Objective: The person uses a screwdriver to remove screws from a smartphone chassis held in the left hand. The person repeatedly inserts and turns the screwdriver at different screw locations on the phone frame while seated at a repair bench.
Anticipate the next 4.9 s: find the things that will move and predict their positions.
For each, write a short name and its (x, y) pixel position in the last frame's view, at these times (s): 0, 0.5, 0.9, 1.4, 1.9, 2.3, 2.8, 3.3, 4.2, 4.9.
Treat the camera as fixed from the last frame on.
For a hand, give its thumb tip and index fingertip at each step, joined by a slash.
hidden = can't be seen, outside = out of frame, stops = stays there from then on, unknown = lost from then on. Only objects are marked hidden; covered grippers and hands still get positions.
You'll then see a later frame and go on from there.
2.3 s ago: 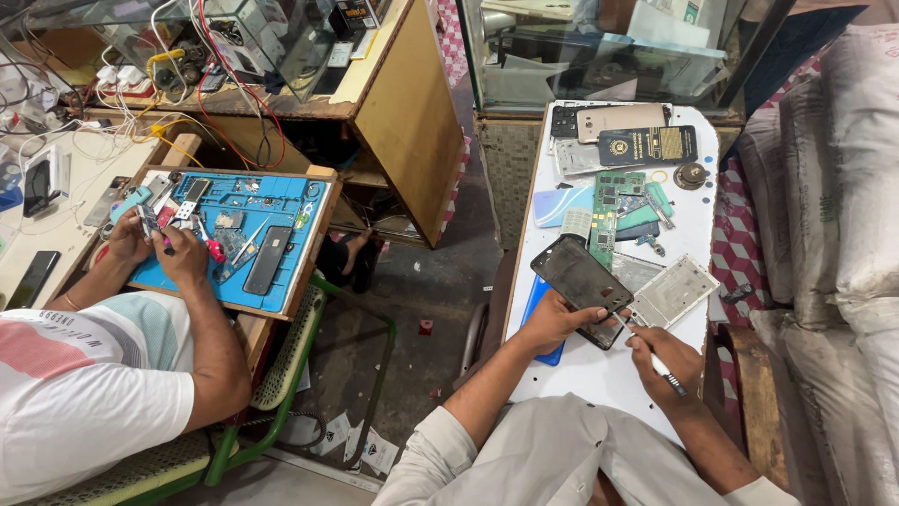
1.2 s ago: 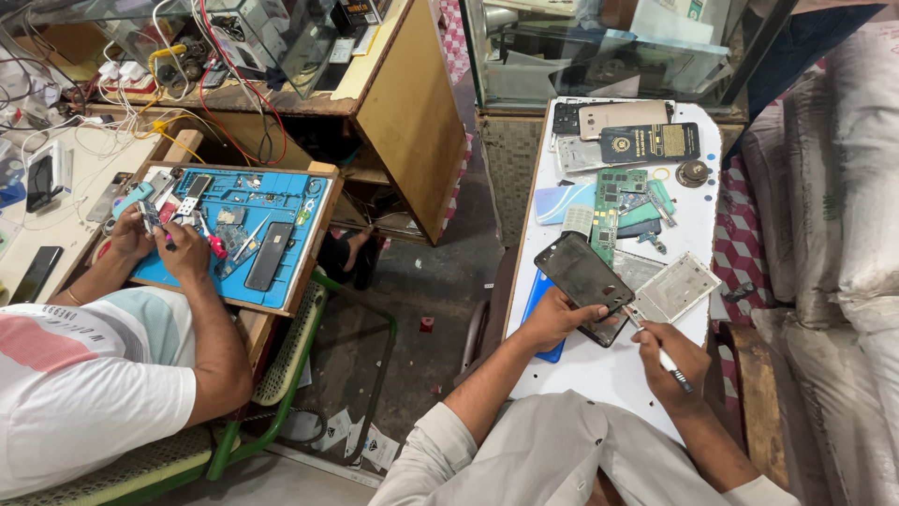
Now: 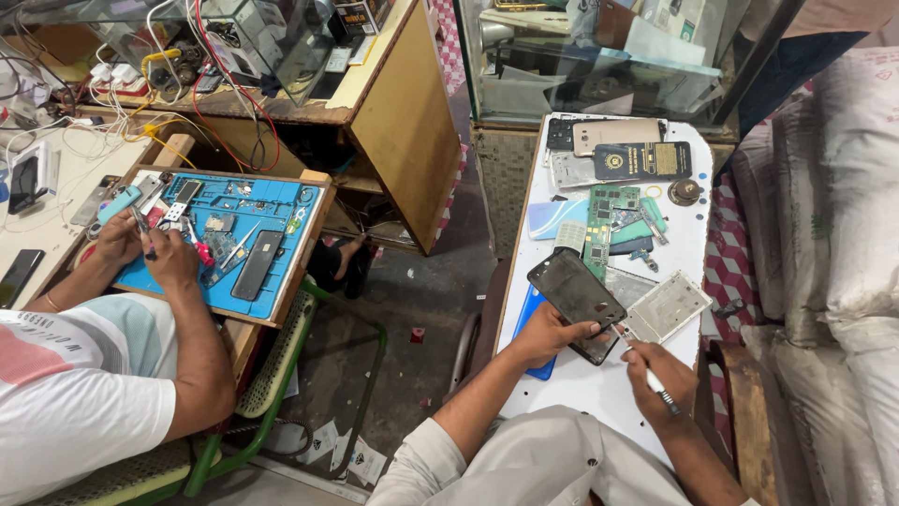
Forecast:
white and black screwdriver: (650, 377) (651, 378) (653, 375) (647, 379) (646, 379) (641, 379) (645, 378) (651, 375) (648, 384) (659, 489)
right hand: (634, 349)/(632, 348) (631, 352)/(627, 350) (635, 350)/(632, 341) (628, 354)/(625, 345) (626, 353)/(625, 344) (623, 356)/(620, 347) (628, 352)/(624, 343) (633, 349)/(629, 340) (625, 359)/(622, 343) outside

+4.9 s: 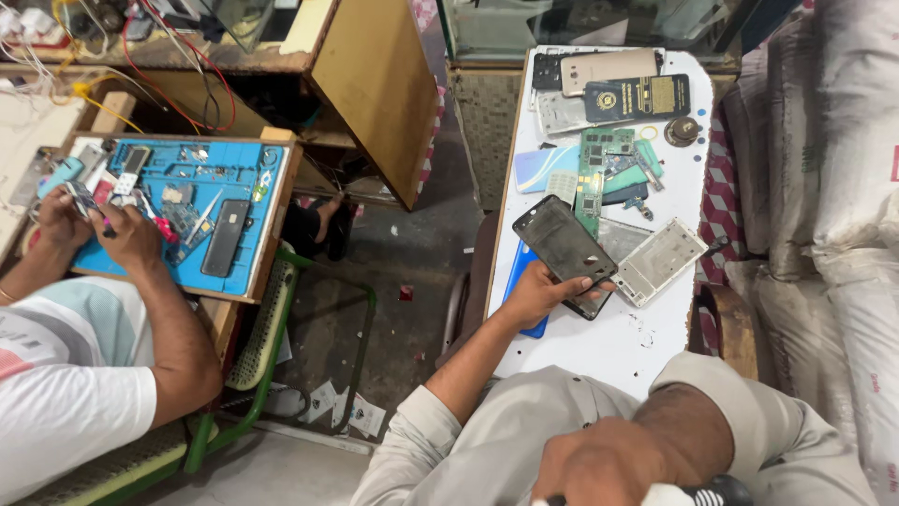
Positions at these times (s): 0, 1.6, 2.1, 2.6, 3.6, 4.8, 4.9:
white and black screwdriver: (681, 496) hidden hidden hidden (519, 458) (660, 352) (662, 348)

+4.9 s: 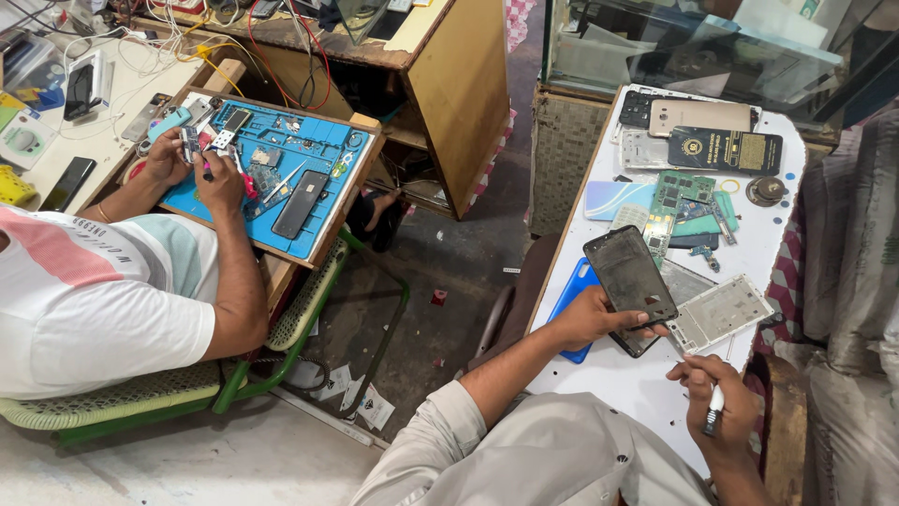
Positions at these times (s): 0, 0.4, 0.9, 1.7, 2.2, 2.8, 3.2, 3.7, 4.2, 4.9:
black smartphone chassis: (629, 277) (630, 277) (630, 276) (643, 288) (651, 285) (658, 283) (672, 295) (696, 322) (702, 330) (676, 303)
white and black screwdriver: (718, 395) (717, 388) (710, 389) (704, 394) (700, 384) (700, 388) (699, 393) (712, 395) (710, 394) (690, 389)
left hand: (643, 318)/(652, 308) (643, 317)/(652, 310) (643, 313)/(656, 310) (651, 326)/(660, 326) (653, 331)/(663, 327) (651, 329)/(671, 315) (650, 330)/(663, 322) (658, 341)/(666, 336) (657, 336)/(658, 338) (650, 320)/(651, 317)
right hand: (692, 368)/(688, 356) (699, 363)/(697, 346) (708, 375)/(686, 343) (684, 361)/(692, 353) (679, 354)/(686, 342) (679, 354)/(682, 347) (676, 356)/(678, 355) (678, 370)/(693, 356) (680, 366)/(693, 357) (670, 360)/(682, 346)

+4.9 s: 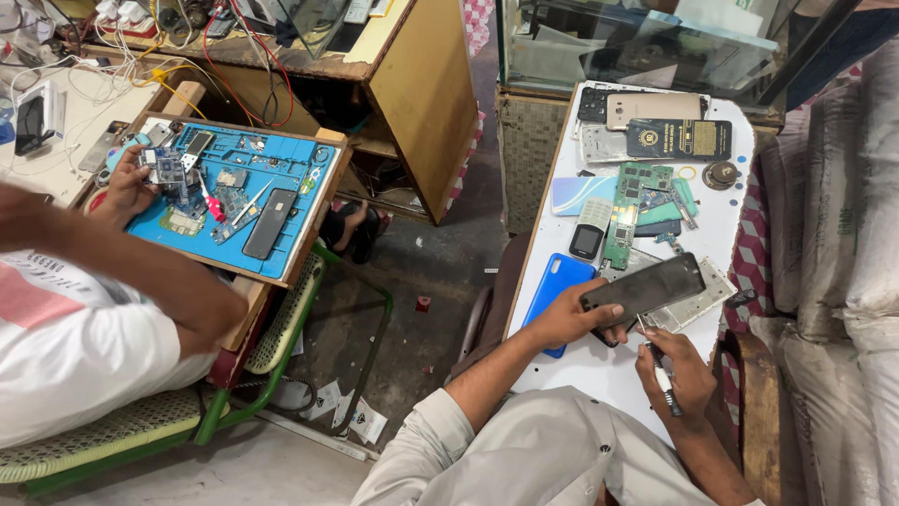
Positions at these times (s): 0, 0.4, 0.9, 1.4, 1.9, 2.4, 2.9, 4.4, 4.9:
white and black screwdriver: (660, 372) (655, 368) (660, 362) (676, 362) (673, 363) (674, 364) (672, 364) (671, 361) (661, 361)
right hand: (639, 346)/(649, 332) (634, 344)/(640, 331) (635, 343)/(641, 329) (652, 336)/(659, 325) (649, 337)/(656, 324) (651, 336)/(655, 324) (650, 337)/(654, 326) (654, 336)/(662, 326) (655, 332)/(664, 320)

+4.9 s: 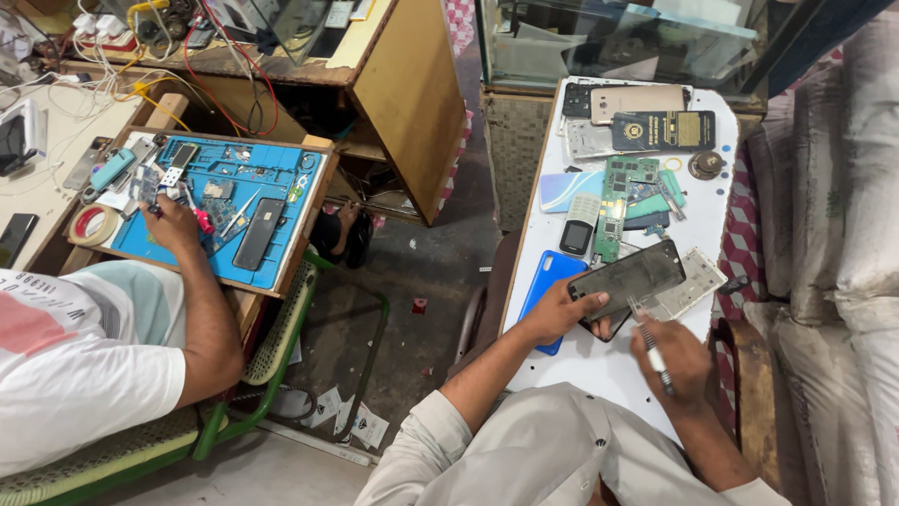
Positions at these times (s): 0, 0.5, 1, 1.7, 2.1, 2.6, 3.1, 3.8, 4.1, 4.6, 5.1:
black smartphone chassis: (627, 281) (628, 280) (630, 285) (638, 299) (636, 295) (635, 296) (636, 303) (636, 303) (636, 303) (632, 299) (626, 288)
white and black screwdriver: (653, 354) (694, 343) (687, 344) (663, 360) (670, 358) (660, 355) (654, 355) (682, 342) (678, 344) (698, 337) (688, 341)
left hand: (605, 296)/(613, 293) (606, 297)/(603, 306) (609, 305)/(611, 297) (615, 313)/(623, 306) (615, 310)/(609, 318) (613, 304)/(605, 326) (614, 312)/(627, 303) (615, 310)/(624, 311) (613, 309)/(618, 317) (608, 305)/(611, 321) (600, 293)/(605, 310)
right hand: (646, 326)/(654, 313) (665, 319)/(672, 309) (669, 317)/(680, 301) (652, 331)/(651, 316) (658, 328)/(670, 314) (632, 332)/(644, 319) (640, 332)/(642, 314) (661, 323)/(667, 306) (662, 324)/(668, 307) (679, 316)/(687, 300) (677, 320)/(684, 304)

